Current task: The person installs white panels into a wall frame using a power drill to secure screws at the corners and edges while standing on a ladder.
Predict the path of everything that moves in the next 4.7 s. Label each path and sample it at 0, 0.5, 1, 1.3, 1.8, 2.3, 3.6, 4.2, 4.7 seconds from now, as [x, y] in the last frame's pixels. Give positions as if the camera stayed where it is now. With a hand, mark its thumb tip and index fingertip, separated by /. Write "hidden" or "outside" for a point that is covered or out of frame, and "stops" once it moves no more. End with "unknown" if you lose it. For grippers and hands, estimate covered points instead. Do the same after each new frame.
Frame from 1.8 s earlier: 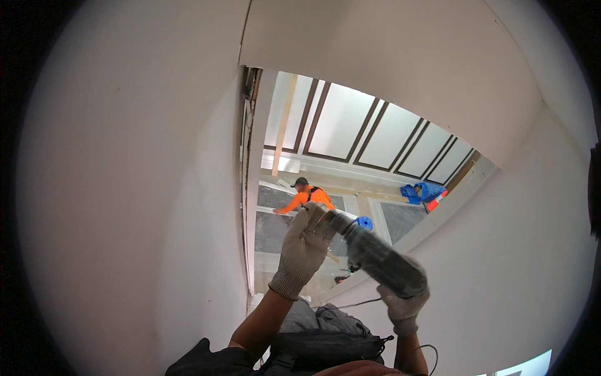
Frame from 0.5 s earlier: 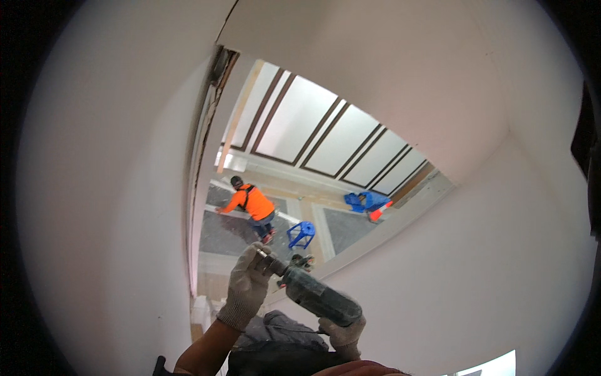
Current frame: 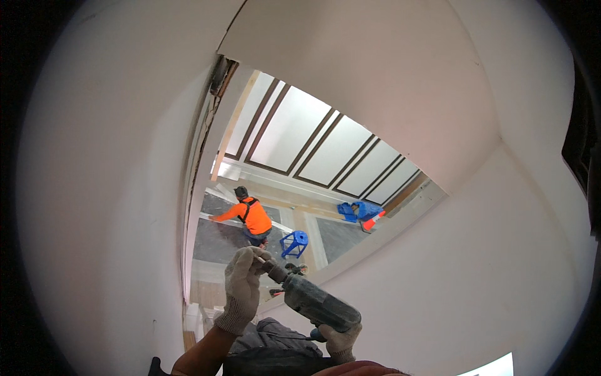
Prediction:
corded power drill: [316, 301] [336, 289] [357, 278] [355, 259] [360, 191] [307, 126] [277, 108] [270, 107] [260, 112]
small dark screw: hidden hidden [308, 204] [303, 174] [268, 76] [222, 54] [199, 50] [197, 51] [207, 43]
left hand: [243, 251]/[259, 253] [273, 242]/[290, 245] outside outside [224, 94]/[251, 89] [249, 66]/[275, 57] [270, 60]/[281, 63] [263, 58]/[279, 61] [233, 81]/[269, 81]
right hand: [320, 322]/[330, 305] [345, 314]/[344, 296] [368, 300]/[363, 286] [366, 289]/[366, 269] [349, 244]/[400, 213] [286, 180]/[351, 122] [253, 159]/[311, 92] [251, 153]/[301, 87] [254, 169]/[283, 88]

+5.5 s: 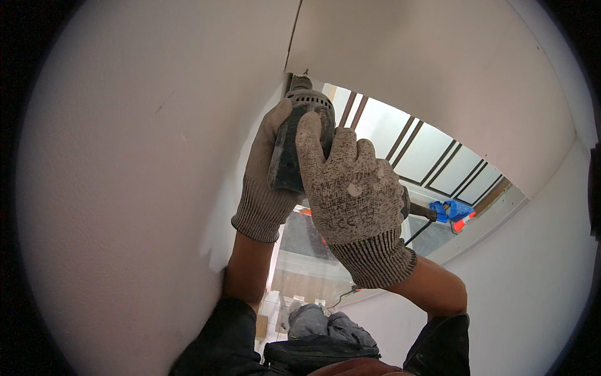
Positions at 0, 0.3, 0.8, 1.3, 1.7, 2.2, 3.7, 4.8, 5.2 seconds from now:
corded power drill: [299, 136] [297, 137] [292, 131] [283, 128] [283, 125] stops
small dark screw: [306, 71] [304, 72] [302, 73] [297, 74] stops
left hand: [274, 106]/[303, 110] [277, 107]/[304, 110] [259, 110]/[297, 106] [256, 112]/[289, 109] [254, 115]/[282, 106] [255, 118]/[278, 108] [249, 126]/[264, 111] [250, 115]/[277, 105] [255, 112]/[285, 104]
right hand: [313, 186]/[324, 137] [310, 191]/[322, 145] [302, 180]/[309, 125] [291, 175]/[298, 130] [285, 170]/[298, 124] [286, 170]/[300, 128] [280, 165]/[295, 124] [283, 171]/[294, 131] [284, 170]/[295, 131]

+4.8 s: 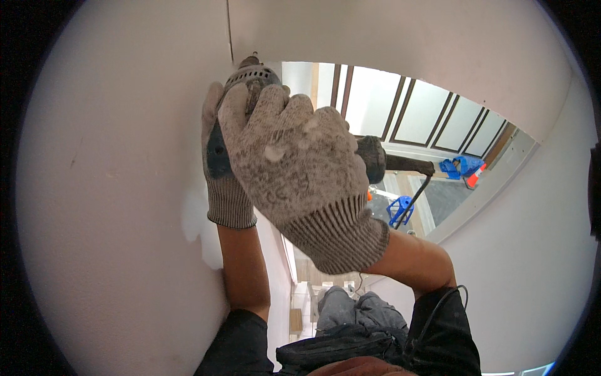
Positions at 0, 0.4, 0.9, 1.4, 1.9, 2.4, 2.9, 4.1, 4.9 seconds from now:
corded power drill: [244, 105] [247, 106] [249, 107] [251, 106] [251, 101] [257, 102] [251, 111] [409, 252] [384, 279]
small dark screw: [255, 53] [257, 53] [257, 54] [257, 53] [258, 53] [261, 53] [256, 56] [216, 55] [216, 55]
left hand: [215, 107]/[244, 89] [220, 103]/[252, 86] [223, 101]/[256, 86] [223, 96]/[258, 82] [223, 93]/[260, 80] [224, 100]/[262, 85] [215, 100]/[255, 85] [271, 82]/[259, 61] [248, 82]/[232, 66]
right hand: [261, 158]/[260, 109] [263, 156]/[261, 108] [262, 145]/[261, 100] [265, 141]/[262, 96] [264, 138]/[258, 91] [267, 141]/[257, 93] [268, 151]/[257, 103] [407, 267]/[415, 260] [385, 285]/[385, 286]

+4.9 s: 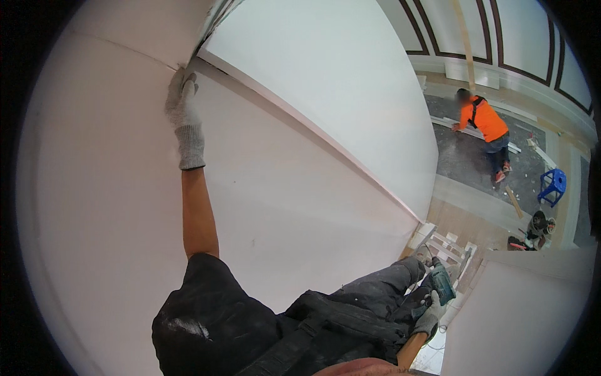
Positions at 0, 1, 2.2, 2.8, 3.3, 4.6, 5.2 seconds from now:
corded power drill: [441, 282] [438, 286] [410, 285] [378, 316] [366, 310] [391, 265] [405, 258]
left hand: [188, 80]/[181, 70] [193, 50]/[147, 36] [411, 244]/[418, 262] [391, 278]/[397, 304] [377, 276]/[391, 298] [413, 234]/[412, 256] [415, 236]/[414, 262]
right hand: [435, 290]/[438, 290] [432, 292]/[434, 293] [389, 321]/[417, 298] outside outside [403, 330]/[403, 329] [396, 315]/[397, 316]

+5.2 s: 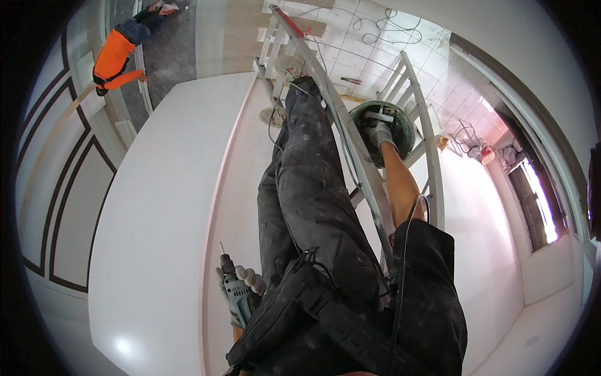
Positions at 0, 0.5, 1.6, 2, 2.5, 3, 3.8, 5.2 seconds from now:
corded power drill: [239, 296] [238, 289] [234, 284] [232, 282] [236, 287] [234, 294] [239, 327] [262, 324]
left hand: [218, 269]/[241, 277] [217, 263]/[240, 271] [213, 261]/[237, 270] [211, 258]/[235, 268] [211, 260]/[237, 272] [208, 266]/[235, 278] [190, 313]/[219, 315] [221, 327]/[245, 322]
right hand: [364, 128]/[367, 121] [366, 123]/[368, 119] [371, 126]/[370, 125] [378, 134]/[376, 130] [381, 128]/[381, 134] [387, 129]/[388, 139] [439, 233]/[438, 235] [402, 248]/[401, 244]

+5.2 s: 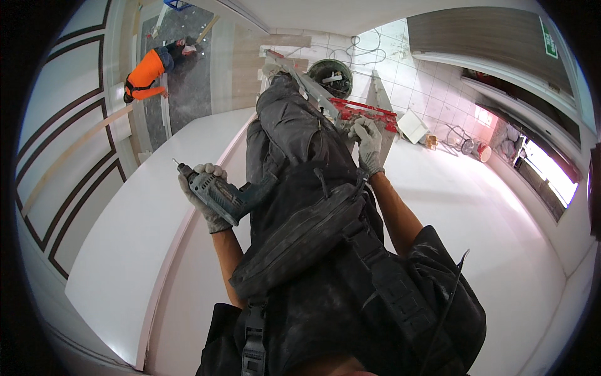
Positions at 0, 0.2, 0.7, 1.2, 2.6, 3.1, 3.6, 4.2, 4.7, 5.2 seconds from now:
corded power drill: [218, 195] [218, 195] [218, 193] [217, 192] [216, 188] [204, 179] [190, 192] [175, 185] [88, 206] hidden
small dark screw: hidden hidden hidden hidden hidden hidden [144, 162] [128, 172] hidden hidden
left hand: [178, 178]/[201, 170] [178, 179]/[201, 170] [179, 178]/[202, 168] [180, 177]/[204, 168] [176, 174]/[202, 165] [198, 173]/[211, 168] [188, 177]/[197, 173] [175, 175]/[185, 171] [42, 225]/[58, 191] unknown
right hand: [356, 124]/[354, 123] [357, 126]/[356, 125] [353, 133]/[358, 131] [353, 142]/[359, 136] [358, 132]/[356, 124] [253, 108]/[252, 106] [141, 155]/[138, 150] [124, 170]/[128, 163] [133, 217]/[94, 140] unknown

